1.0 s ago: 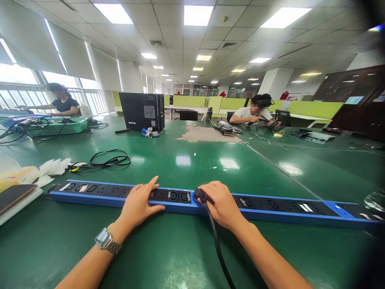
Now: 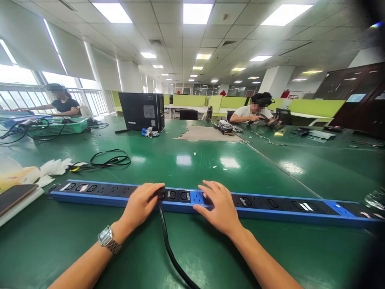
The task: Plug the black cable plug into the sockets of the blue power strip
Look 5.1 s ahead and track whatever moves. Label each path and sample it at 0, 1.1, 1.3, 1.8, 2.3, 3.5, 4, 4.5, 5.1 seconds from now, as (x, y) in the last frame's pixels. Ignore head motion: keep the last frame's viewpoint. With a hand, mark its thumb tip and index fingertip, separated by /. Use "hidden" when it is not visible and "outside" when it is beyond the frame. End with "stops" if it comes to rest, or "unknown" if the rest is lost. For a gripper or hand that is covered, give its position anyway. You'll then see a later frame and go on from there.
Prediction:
black power plug with cable: (161, 193) (183, 174) (233, 189) (238, 196) (239, 199) (197, 195) (198, 197) (242, 199) (244, 206)
left hand: (155, 194)/(162, 186) (158, 202)/(157, 174) (158, 202)/(157, 175) (164, 201)/(164, 175) (236, 206)/(237, 189) (193, 199)/(203, 190) (191, 207)/(193, 180) (192, 207)/(194, 181) (240, 207)/(246, 196)
right hand: (195, 205)/(199, 188) (185, 183)/(181, 172) (229, 192)/(226, 180) (243, 200)/(231, 191) (241, 204)/(235, 192) (239, 208)/(239, 190) (202, 200)/(198, 188) (241, 202)/(238, 193) (235, 211)/(238, 192)

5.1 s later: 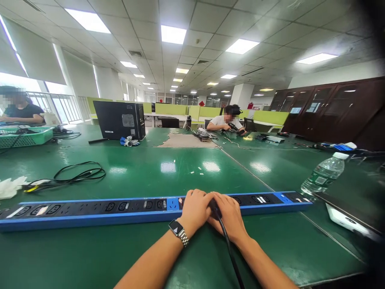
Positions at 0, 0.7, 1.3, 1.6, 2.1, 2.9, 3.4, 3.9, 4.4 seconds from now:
black power plug with cable: (214, 206) (173, 201) (206, 182) (211, 197) (212, 200) (213, 204) (160, 179) (139, 204) (134, 205)
left hand: (210, 208)/(215, 197) (176, 206)/(176, 198) (170, 215)/(165, 191) (170, 217)/(165, 192) (169, 215)/(166, 192) (209, 208)/(212, 193) (163, 186)/(165, 174) (135, 205)/(144, 196) (134, 216)/(134, 186)
right hand: (208, 213)/(209, 194) (206, 213)/(209, 196) (202, 188)/(202, 180) (211, 200)/(210, 192) (210, 202)/(209, 193) (213, 208)/(215, 191) (212, 214)/(211, 197) (210, 212)/(209, 197) (138, 213)/(137, 197)

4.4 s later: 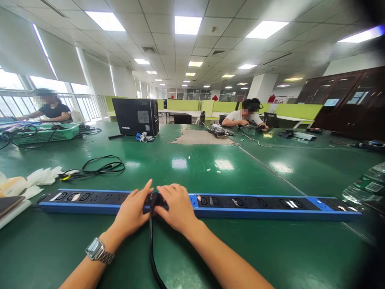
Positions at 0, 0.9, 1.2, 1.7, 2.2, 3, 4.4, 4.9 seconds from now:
black power plug with cable: (154, 199) (192, 201) (193, 202) (173, 176) (155, 197) (144, 196) (232, 188) (232, 203)
left hand: (154, 209)/(153, 181) (160, 209)/(158, 184) (192, 209)/(196, 191) (181, 181)/(178, 174) (160, 198)/(159, 191) (154, 193)/(151, 188) (159, 211)/(155, 181) (176, 209)/(174, 186)
right hand: (159, 207)/(157, 192) (195, 205)/(190, 196) (197, 216)/(201, 191) (194, 216)/(200, 193) (190, 215)/(197, 194) (185, 212)/(188, 198) (226, 189)/(226, 181) (229, 206)/(227, 195)

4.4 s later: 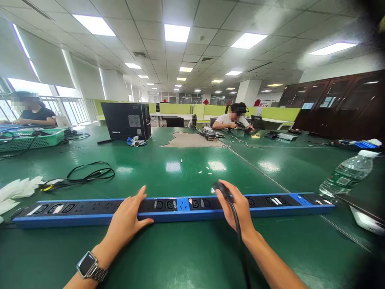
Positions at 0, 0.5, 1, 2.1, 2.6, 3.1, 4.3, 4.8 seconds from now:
black power plug with cable: (221, 189) (222, 203) (222, 201) (215, 186) (223, 199) (224, 202) (145, 203) (188, 199)
left hand: (150, 217)/(145, 186) (168, 213)/(165, 190) (216, 196)/(221, 188) (183, 216)/(181, 188) (188, 211)/(185, 188) (221, 207)/(224, 197) (141, 215)/(143, 186) (147, 215)/(145, 186)
right hand: (215, 190)/(215, 181) (219, 206)/(217, 196) (218, 213)/(221, 196) (210, 192)/(212, 183) (219, 202)/(218, 194) (220, 213)/(222, 194) (148, 208)/(147, 196) (185, 200)/(184, 192)

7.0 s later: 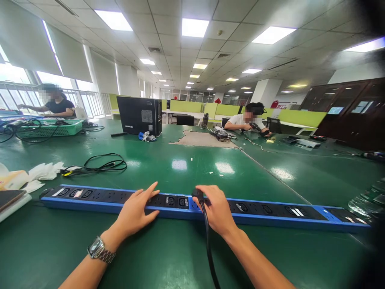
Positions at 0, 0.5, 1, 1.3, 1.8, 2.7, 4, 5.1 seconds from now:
black power plug with cable: (199, 194) (197, 202) (166, 183) (155, 197) (157, 199) (236, 205) (196, 201) (238, 204)
left hand: (155, 209)/(158, 182) (165, 209)/(167, 190) (169, 191)/(173, 180) (157, 199)/(161, 190) (153, 209)/(160, 183) (173, 206)/(175, 188) (193, 210)/(200, 190) (199, 214)/(201, 190)
right hand: (195, 195)/(194, 188) (197, 208)/(196, 194) (201, 210)/(205, 192) (199, 206)/(202, 192) (158, 204)/(157, 192) (234, 210)/(231, 198) (204, 210)/(203, 194) (234, 207)/(233, 198)

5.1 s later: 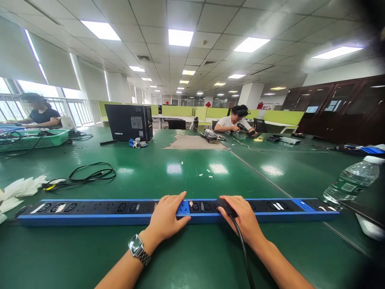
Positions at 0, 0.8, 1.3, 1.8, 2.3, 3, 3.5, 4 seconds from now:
black power plug with cable: (223, 205) (209, 199) (184, 206) (198, 194) (222, 204) (225, 208) (150, 189) (148, 204)
left hand: (188, 218)/(188, 194) (205, 202)/(210, 192) (183, 210)/(187, 201) (179, 218)/(179, 191) (179, 218)/(180, 199) (218, 209)/(225, 201) (156, 193)/(157, 183) (146, 205)/(152, 197)
right hand: (220, 208)/(219, 199) (220, 217)/(225, 196) (204, 219)/(207, 195) (196, 198)/(195, 190) (220, 206)/(219, 198) (222, 216)/(226, 196) (218, 216)/(225, 196) (219, 214)/(224, 196)

